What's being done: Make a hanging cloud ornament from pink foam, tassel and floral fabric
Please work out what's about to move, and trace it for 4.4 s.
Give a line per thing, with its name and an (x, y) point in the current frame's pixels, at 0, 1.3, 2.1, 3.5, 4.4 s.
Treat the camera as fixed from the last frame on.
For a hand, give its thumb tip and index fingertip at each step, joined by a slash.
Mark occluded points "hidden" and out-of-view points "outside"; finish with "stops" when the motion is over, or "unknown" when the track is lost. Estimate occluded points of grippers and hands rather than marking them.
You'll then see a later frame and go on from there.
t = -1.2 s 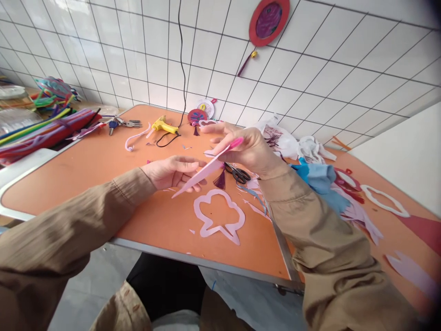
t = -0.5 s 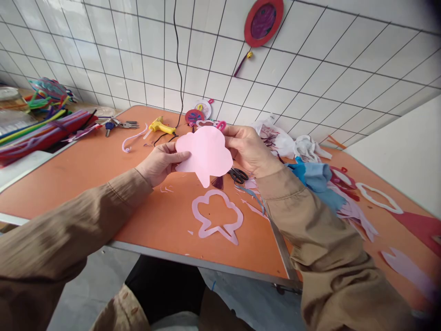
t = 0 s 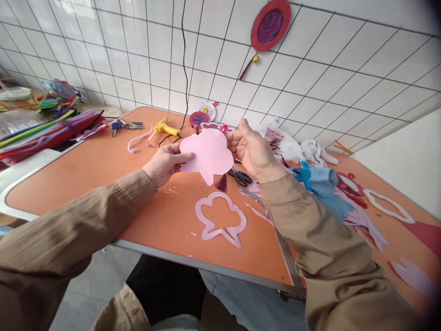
solid pink foam cloud with hanging loop: (207, 154) (211, 161) (210, 158) (201, 187) (199, 181)
left hand: (199, 155)/(195, 152) (203, 162)/(199, 163) (202, 154)/(193, 161) (209, 175)/(195, 182) (206, 146)/(190, 166)
right hand: (239, 114)/(220, 142) (224, 129)/(222, 144) (225, 124)/(230, 148) (197, 158)/(204, 164) (198, 159)/(208, 165)

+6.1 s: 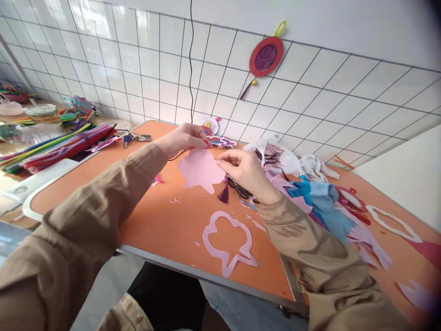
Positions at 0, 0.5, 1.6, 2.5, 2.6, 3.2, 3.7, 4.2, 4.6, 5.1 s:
solid pink foam cloud with hanging loop: (201, 169) (205, 162) (199, 167) (199, 183) (198, 186) (198, 187) (199, 187) (202, 186) stops
left hand: (207, 147)/(204, 145) (222, 147)/(219, 147) (223, 160)/(219, 166) (218, 175)/(197, 183) (217, 174)/(196, 183) (213, 174)/(203, 181) (217, 173)/(203, 181) (219, 173)/(200, 181) (220, 171)/(199, 182) (221, 170)/(199, 182)
right hand: (215, 162)/(215, 166) (222, 147)/(221, 146) (221, 156)/(227, 160) (211, 166)/(221, 172) (208, 167)/(220, 173) (212, 167)/(218, 172) (213, 167)/(218, 172) (215, 166)/(219, 170) stops

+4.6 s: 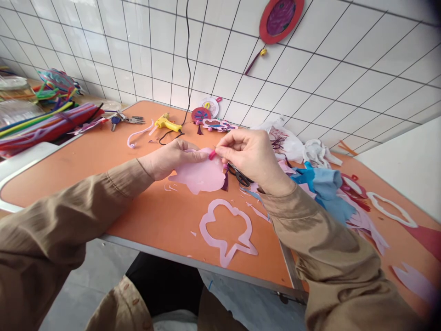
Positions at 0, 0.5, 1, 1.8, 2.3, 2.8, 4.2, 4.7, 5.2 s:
solid pink foam cloud with hanging loop: (200, 172) (200, 172) (200, 172) (200, 172) (199, 171) (189, 172) (190, 175) (193, 172) (205, 190)
left hand: (220, 155)/(195, 168) (221, 153)/(195, 168) (218, 154)/(199, 169) (217, 153)/(199, 169) (215, 158)/(197, 170) (204, 168)/(183, 159) (210, 165)/(193, 168) unknown
right hand: (214, 150)/(220, 153) (213, 148)/(220, 153) (212, 148)/(220, 152) (211, 147)/(220, 152) (215, 149)/(219, 154) (207, 154)/(209, 159) (201, 159)/(207, 162) (204, 160)/(210, 160) (210, 157)/(212, 154)

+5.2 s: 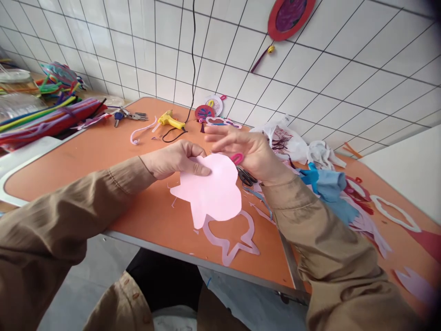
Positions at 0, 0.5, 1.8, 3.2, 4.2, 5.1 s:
solid pink foam cloud with hanging loop: (209, 188) (211, 170) (208, 192) (207, 173) (203, 187) (202, 188)
black-handled scissors: (246, 177) (246, 177) (245, 175) (239, 168) (242, 174) (244, 175)
left hand: (215, 177)/(205, 172) (213, 160)/(203, 161) (219, 179)/(209, 177) (210, 159)/(199, 167) (216, 167)/(202, 173) (216, 168)/(202, 172)
right hand: (215, 155)/(217, 152) (216, 136)/(228, 154) (243, 169)/(242, 174) (235, 182)/(226, 164) (242, 190)/(231, 176) (247, 191)/(231, 178)

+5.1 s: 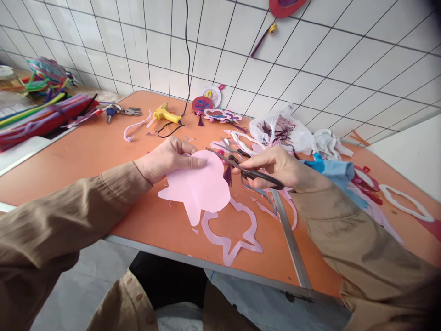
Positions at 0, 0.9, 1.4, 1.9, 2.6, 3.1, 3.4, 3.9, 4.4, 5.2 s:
solid pink foam cloud with hanging loop: (198, 185) (200, 184) (199, 184) (198, 183) (197, 184) (191, 196) stops
black-handled scissors: (244, 169) (244, 169) (243, 168) (244, 169) (243, 170) (243, 179) stops
left hand: (213, 163)/(199, 169) (212, 161)/(200, 167) (211, 163)/(199, 167) (211, 163)/(197, 167) (212, 166)/(195, 169) (212, 181)/(198, 182) (214, 185)/(196, 184) (213, 184)/(201, 185) stops
right hand: (248, 187)/(231, 173) (250, 186)/(230, 173) (246, 186)/(231, 173) (251, 184)/(232, 176) (244, 189)/(231, 177) (246, 195)/(231, 185) (244, 197)/(229, 185) stops

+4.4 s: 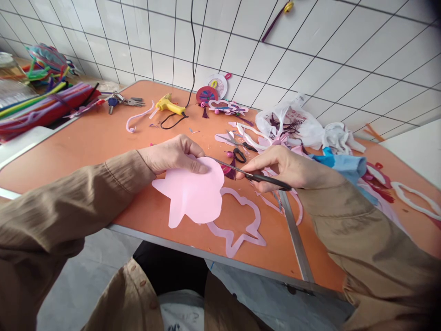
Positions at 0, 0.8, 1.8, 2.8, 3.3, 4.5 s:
solid pink foam cloud with hanging loop: (192, 191) (192, 189) (193, 181) (193, 183) (204, 161) (193, 141)
black-handled scissors: (247, 174) (246, 173) (247, 170) (246, 168) (245, 151) (246, 158)
left hand: (216, 175)/(207, 176) (216, 174)/(207, 175) (213, 167)/(201, 167) (212, 169)/(201, 169) (209, 148)/(198, 148) (191, 120)/(187, 131)
right hand: (249, 191)/(233, 179) (247, 190)/(234, 180) (247, 186)/(236, 179) (247, 186)/(235, 177) (243, 165)/(230, 156) (240, 154)/(240, 147)

